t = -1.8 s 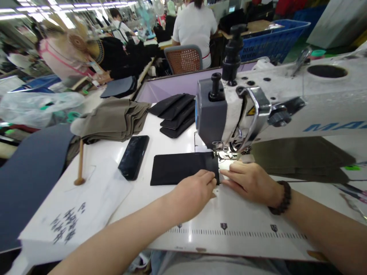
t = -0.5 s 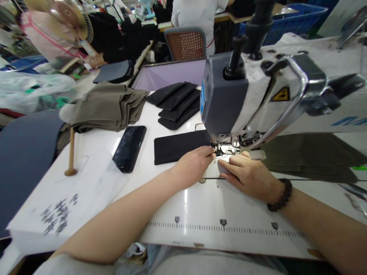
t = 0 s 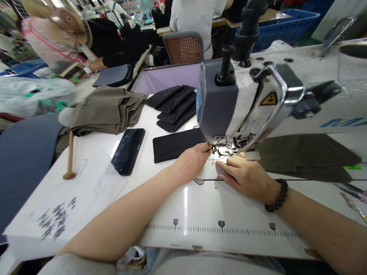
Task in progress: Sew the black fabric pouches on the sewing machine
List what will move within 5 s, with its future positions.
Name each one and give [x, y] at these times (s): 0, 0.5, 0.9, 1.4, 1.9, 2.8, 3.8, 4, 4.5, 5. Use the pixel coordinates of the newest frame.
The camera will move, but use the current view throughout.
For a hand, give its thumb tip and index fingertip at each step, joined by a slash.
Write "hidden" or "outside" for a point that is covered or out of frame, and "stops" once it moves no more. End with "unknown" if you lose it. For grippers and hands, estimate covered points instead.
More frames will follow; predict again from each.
black fabric pouch: [182, 145] [178, 145] [193, 172] [201, 161] [203, 150] [203, 147] [200, 140] [199, 137] [197, 131] [197, 130]
left hand: [207, 157]/[212, 155] [185, 152]/[194, 141] [165, 163]/[167, 136] [209, 173]/[210, 161] [212, 160]/[212, 149] [211, 157]/[213, 149] [212, 169]/[214, 166] [211, 165]/[213, 161] [211, 157]/[213, 153] [210, 156]/[213, 149]
right hand: [221, 174]/[218, 166] [220, 173]/[219, 167] [220, 175]/[218, 167] [222, 181]/[220, 174] [222, 173]/[219, 168] [220, 170]/[218, 164] [221, 175]/[218, 168] [220, 171]/[217, 163] stops

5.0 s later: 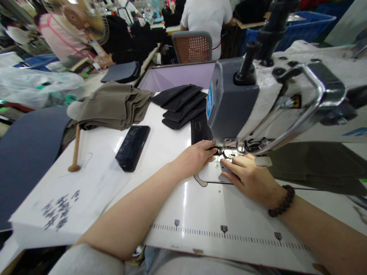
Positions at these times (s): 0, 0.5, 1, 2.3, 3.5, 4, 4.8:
black fabric pouch: [202, 131] [199, 130] [188, 169] [185, 144] [183, 173] [191, 231] [183, 207]
left hand: [215, 158]/[218, 152] [216, 160]/[214, 155] [214, 192]/[213, 188] [212, 157]/[215, 155] [200, 208]/[210, 198] [184, 197]/[192, 197] [174, 230]/[184, 206]
right hand: [224, 172]/[221, 163] [224, 173]/[222, 164] [227, 185]/[223, 178] [225, 175]/[223, 166] [233, 175]/[226, 171] [228, 195]/[228, 202] [246, 190]/[231, 200]

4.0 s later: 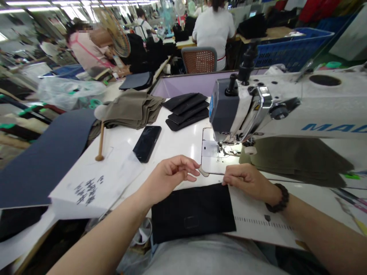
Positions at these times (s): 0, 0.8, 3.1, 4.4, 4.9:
black fabric pouch: [194, 212] [188, 192] [186, 108] stops
white paper sheet with handwriting: [93, 182] [93, 182] [93, 182] [59, 198] [74, 192]
left hand: [190, 174]/[196, 174] [182, 195]/[190, 181] [214, 191]/[219, 184] [107, 178]/[106, 168] [112, 166]/[111, 164]
right hand: [224, 178]/[224, 186] [236, 171]/[227, 183] unknown

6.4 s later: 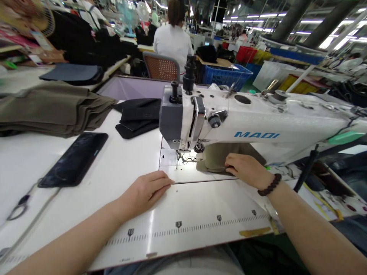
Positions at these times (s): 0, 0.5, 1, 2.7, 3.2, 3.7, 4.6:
olive fabric piece with black backing: [229, 157] [231, 158] [232, 159] [178, 239] [165, 226] [158, 219] [159, 191]
left hand: [168, 185]/[176, 184] [169, 185]/[176, 184] [170, 188]/[176, 186] outside/[139, 265] outside/[124, 258] [94, 248]/[113, 237] [110, 202]/[118, 202]

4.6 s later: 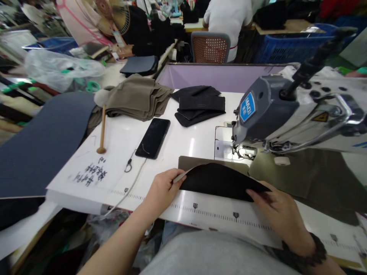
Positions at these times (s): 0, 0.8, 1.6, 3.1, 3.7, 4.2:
olive fabric piece with black backing: [221, 180] [213, 180] [214, 181] [209, 177] stops
left hand: [182, 177]/[186, 178] [182, 174]/[186, 171] [182, 175]/[185, 170] [184, 172]/[184, 168] [183, 171]/[185, 168] [183, 172]/[189, 166]
right hand: [249, 191]/[248, 185] [241, 189]/[239, 181] [240, 192]/[240, 182] [241, 185]/[237, 180] stops

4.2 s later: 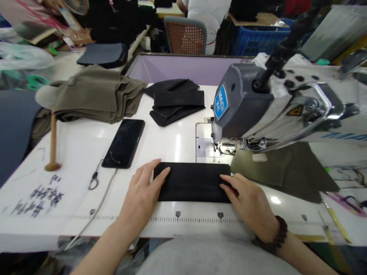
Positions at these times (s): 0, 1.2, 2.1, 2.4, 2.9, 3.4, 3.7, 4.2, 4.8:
olive fabric piece with black backing: [192, 182] [195, 178] [202, 143] [205, 144] [205, 145] [205, 144] [205, 144] [206, 141] [205, 139]
left hand: [162, 180]/[169, 171] [187, 187]/[177, 159] [208, 163]/[211, 150] [211, 166]/[212, 151] unknown
right hand: [224, 184]/[221, 177] [207, 189]/[200, 172] [222, 176]/[216, 168] [223, 175]/[219, 165] [223, 174]/[219, 165] [223, 173]/[218, 165] [223, 173]/[218, 165] [223, 172]/[218, 164] [223, 175]/[218, 167]

